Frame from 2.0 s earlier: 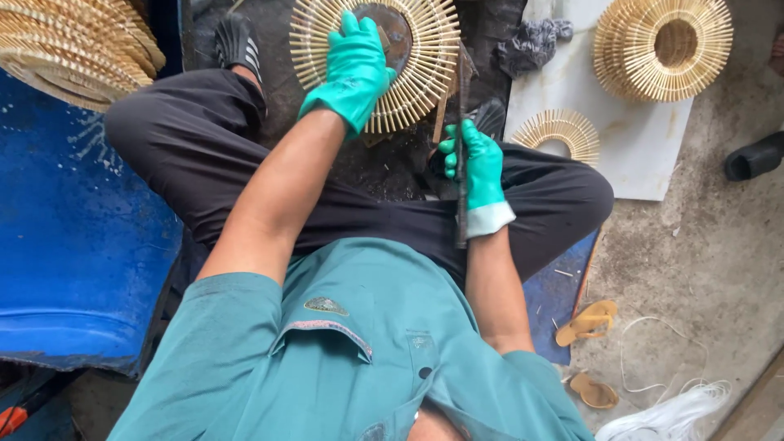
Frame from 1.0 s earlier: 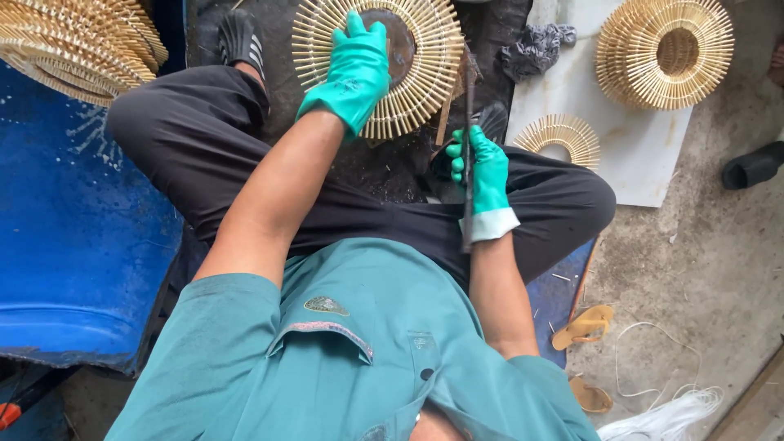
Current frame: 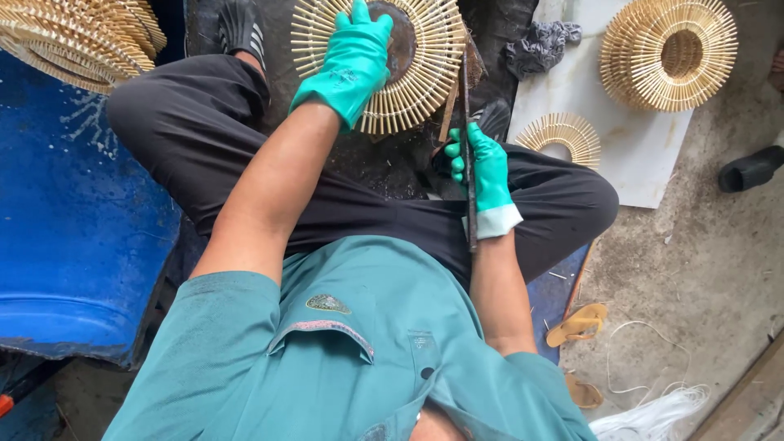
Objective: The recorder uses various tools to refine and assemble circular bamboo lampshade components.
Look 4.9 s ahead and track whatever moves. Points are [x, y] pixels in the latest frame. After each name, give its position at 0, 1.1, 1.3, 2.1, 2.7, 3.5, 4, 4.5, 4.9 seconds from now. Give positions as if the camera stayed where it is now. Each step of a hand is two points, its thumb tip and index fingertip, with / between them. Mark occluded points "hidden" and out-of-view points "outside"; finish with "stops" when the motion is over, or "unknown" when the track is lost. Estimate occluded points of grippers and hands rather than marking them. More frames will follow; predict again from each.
long dark metal blade: [468, 149] [466, 147] [465, 148] [466, 149] [458, 153] [469, 146] [545, 6] outside outside
spoked bamboo ring: [379, 48] [387, 47] [388, 47] [382, 42] [382, 45] [397, 51] [388, 48] outside [693, 81]
round brown wooden disc mold: [388, 40] [392, 40] [390, 39] [388, 37] [389, 40] [392, 45] [459, 8] stops
left hand: [380, 70]/[387, 19] [388, 74]/[393, 24] [382, 76]/[377, 8] [387, 69]/[371, 7] [372, 65]/[375, 11] [369, 65]/[394, 18] [334, 54]/[331, 39] [322, 70]/[323, 52] [491, 89]/[498, 74]
right hand: [478, 124]/[458, 133] [476, 120]/[457, 128] [478, 120]/[456, 127] [473, 125]/[451, 132] [467, 128]/[447, 135] [479, 114]/[461, 123] outside outside [530, 14]/outside

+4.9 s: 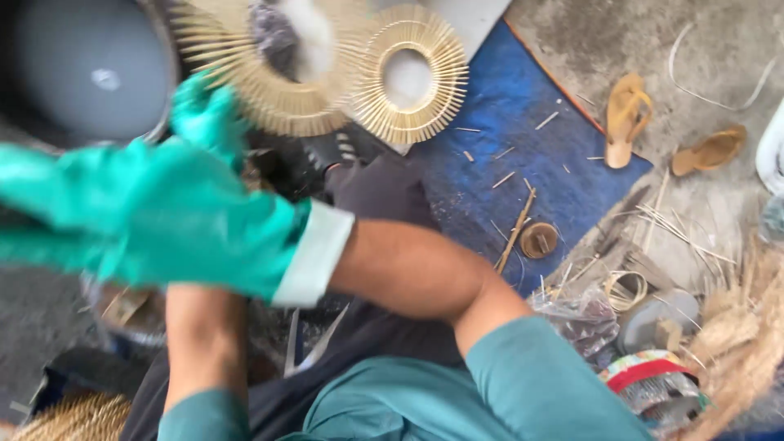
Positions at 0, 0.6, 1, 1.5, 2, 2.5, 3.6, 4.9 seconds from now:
long dark metal blade: [18, 220] [151, 124] [238, 61] [197, 127] [234, 81] [282, 95] [174, 42] [181, 31]
spoked bamboo ring: [282, 43] outside stops
spoked bamboo ring: hidden hidden hidden outside [80, 420] outside [86, 213] [86, 171]
round brown wooden disc mold: [129, 306] [129, 306] [129, 306] [129, 306] [129, 306] [129, 306] [129, 306] [78, 161]
left hand: [248, 102]/[235, 80] [230, 75]/[209, 53] unknown
right hand: [115, 148]/[88, 77] [181, 79]/[155, 41] outside [166, 119]/[152, 111] [179, 68]/[164, 61] [227, 73]/[231, 84] [191, 100]/[198, 76] [187, 83]/[194, 63]

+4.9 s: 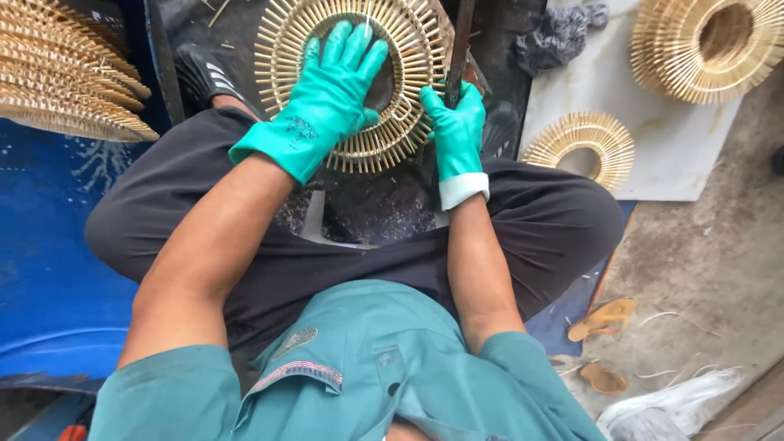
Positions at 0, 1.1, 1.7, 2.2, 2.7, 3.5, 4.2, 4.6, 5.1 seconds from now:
long dark metal blade: [458, 67] [460, 62] [516, 132] [432, 189] [436, 201] [452, 207] [433, 199] [445, 210] [458, 199]
spoked bamboo ring: [352, 74] [360, 72] [355, 74] [362, 82] [355, 81] [358, 91] [361, 89] [357, 88] [363, 91]
round brown wooden disc mold: [365, 71] [361, 63] [363, 69] [372, 80] [365, 80] [365, 87] [368, 85] stops
left hand: [375, 120]/[381, 41] [379, 118]/[395, 53] [373, 113]/[343, 36] [362, 119]/[357, 48] [353, 118]/[359, 54] [372, 124]/[374, 63] [378, 116]/[350, 51] [374, 118]/[350, 52] [373, 129]/[363, 66]
right hand: [428, 88]/[439, 82] [424, 90]/[467, 68] [512, 135]/[516, 117] [443, 168]/[442, 142] [445, 187]/[440, 166] [455, 184]/[453, 166] [433, 175]/[428, 161] [462, 189]/[455, 178] [464, 178]/[459, 165]

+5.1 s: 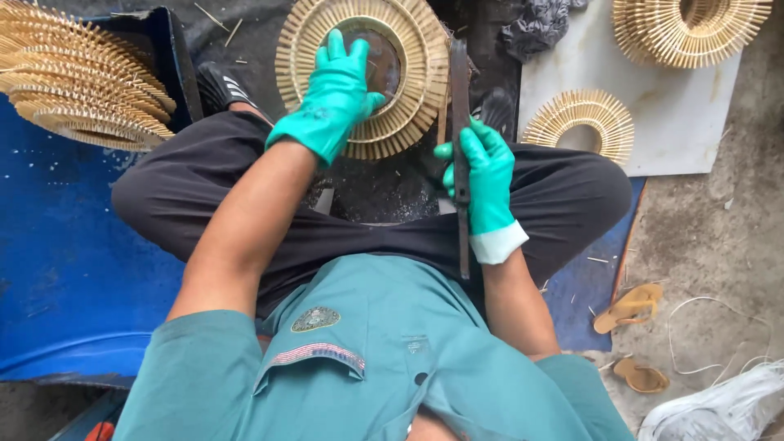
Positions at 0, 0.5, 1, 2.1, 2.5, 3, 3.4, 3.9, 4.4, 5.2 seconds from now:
long dark metal blade: [462, 157] [449, 152] [452, 138] [454, 156] [441, 145] [430, 146] [451, 149] [485, 104] hidden hidden
spoked bamboo ring: [364, 70] [363, 73] [358, 70] [354, 79] [358, 73] [352, 75] [352, 72] [361, 88] [360, 90] [357, 74]
round brown wooden disc mold: [371, 64] [372, 68] [364, 62] [362, 72] [365, 65] [360, 68] [362, 64] [344, 75] stops
left hand: [377, 106]/[362, 47] [371, 110]/[360, 58] [374, 101]/[356, 44] [363, 102]/[365, 54] [370, 112]/[360, 45] [368, 110]/[362, 46] [367, 114]/[360, 47] [354, 98]/[336, 59] [309, 97]/[304, 74] [303, 80]/[296, 69]
right hand: [465, 132]/[460, 123] [445, 125]/[439, 113] [463, 117]/[459, 106] [459, 129]/[452, 120] [447, 124]/[444, 114] [434, 125]/[427, 118] [461, 129]/[456, 122] [499, 86]/[504, 72] [470, 31]/[472, 23] [405, 33]/[421, 38]

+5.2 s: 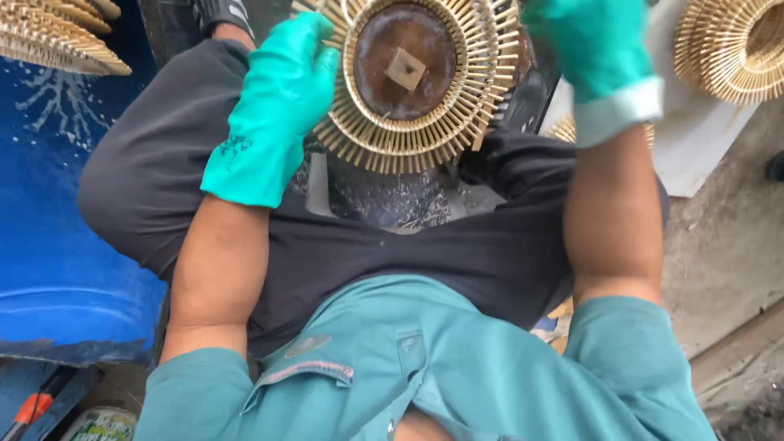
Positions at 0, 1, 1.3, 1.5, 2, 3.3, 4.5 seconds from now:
spoked bamboo ring: [407, 64] [403, 80] [401, 88] [386, 79] [385, 78] [376, 100] [407, 100]
round brown wooden disc mold: [404, 62] [404, 62] [404, 62] [404, 62] [404, 62] [440, 104] [410, 107]
left hand: [334, 57]/[325, 36] [356, 150]/[372, 119] [224, 63]/[163, 9] [282, 74]/[268, 49] [360, 95]/[335, 42] [332, 107]/[380, 36] [312, 131]/[306, 140]
right hand: [481, 21]/[495, 29] [628, 81]/[627, 45] [548, 77]/[538, 49] [470, 66]/[473, 60] [460, 58]/[469, 53] [593, 56]/[533, 45] [523, 87]/[518, 107]

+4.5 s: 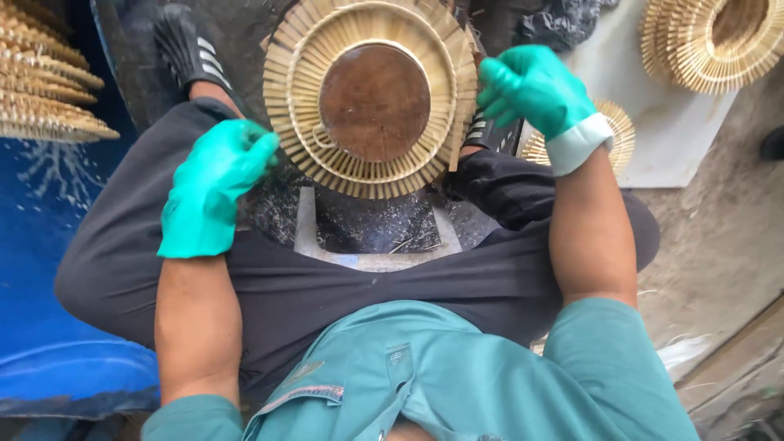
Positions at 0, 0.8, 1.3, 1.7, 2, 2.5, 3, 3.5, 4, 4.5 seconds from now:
spoked bamboo ring: [371, 96] [349, 95] [367, 96] [348, 93] [347, 92] [366, 101] [358, 105] [366, 106] [378, 92] [375, 96]
round brown wooden disc mold: [375, 103] [349, 105] [371, 105] [349, 100] [346, 103] [369, 116] [363, 116] [368, 120] [379, 104] [377, 109]
left hand: [277, 143]/[274, 152] [275, 112]/[221, 69] [366, 113]/[301, 24] [281, 57]/[223, 9] [284, 97]/[221, 56] [370, 108]/[323, 4] [372, 101]/[316, 3] [355, 101]/[309, 22] [295, 72]/[262, 48] [378, 90]/outside
right hand: [486, 65]/[485, 86] [443, 31]/[460, 36] [398, 14]/[435, 14] [481, 47]/[487, 76] [442, 57]/[452, 73] [401, 22]/[431, 26] [430, 27]/[462, 47] [442, 14]/[461, 17] [488, 38]/[486, 61] [419, 23]/[446, 34]

